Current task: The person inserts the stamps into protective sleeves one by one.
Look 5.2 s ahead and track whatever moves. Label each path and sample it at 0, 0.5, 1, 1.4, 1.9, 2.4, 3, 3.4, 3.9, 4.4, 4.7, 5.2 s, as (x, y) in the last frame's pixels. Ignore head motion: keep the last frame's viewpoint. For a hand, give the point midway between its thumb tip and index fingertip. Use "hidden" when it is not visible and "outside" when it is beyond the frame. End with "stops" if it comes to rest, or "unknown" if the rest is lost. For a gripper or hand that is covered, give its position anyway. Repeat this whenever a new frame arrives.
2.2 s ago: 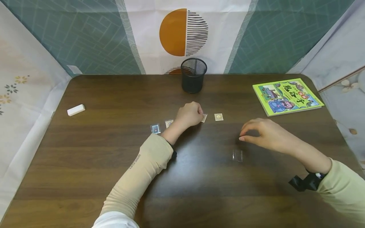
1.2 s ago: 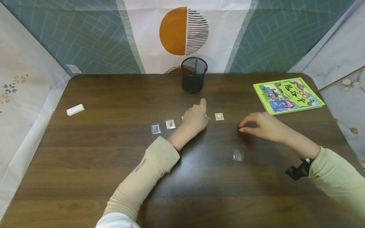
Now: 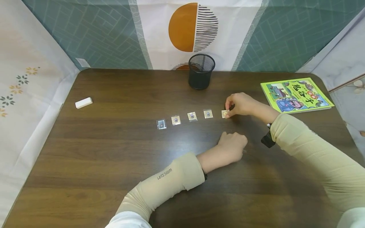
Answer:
yellow stamp: (225, 114) (227, 110) (241, 96) (232, 95) (230, 96) (221, 101) (215, 105) (217, 107) (218, 107) stops
left hand: (240, 152) (231, 131) (217, 116) (215, 107) (214, 109) (214, 110) (215, 112) stops
right hand: (226, 113) (229, 111) (242, 96) (237, 95) (235, 96) (226, 101) (221, 105) (221, 108) (224, 109) stops

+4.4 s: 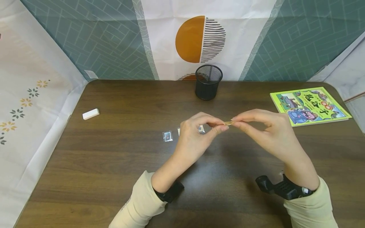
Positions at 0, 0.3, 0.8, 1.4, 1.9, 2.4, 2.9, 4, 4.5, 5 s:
yellow stamp: (229, 123) (228, 123) (230, 122) (231, 125) (232, 121) (230, 124) (231, 125) (234, 127) (233, 130) (227, 124)

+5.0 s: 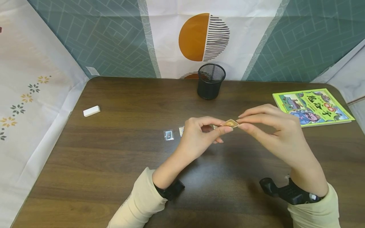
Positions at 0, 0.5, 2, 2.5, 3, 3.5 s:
yellow stamp: (231, 124) (233, 130) (230, 133) (234, 130) (237, 127) hidden
clear plastic sleeve: (230, 124) (232, 130) (230, 133) (234, 130) (237, 127) hidden
left hand: (229, 130) (232, 132) (231, 129) (240, 125) (235, 122) (235, 123)
right hand: (239, 125) (236, 130) (259, 121) (257, 122) (250, 126) (244, 126)

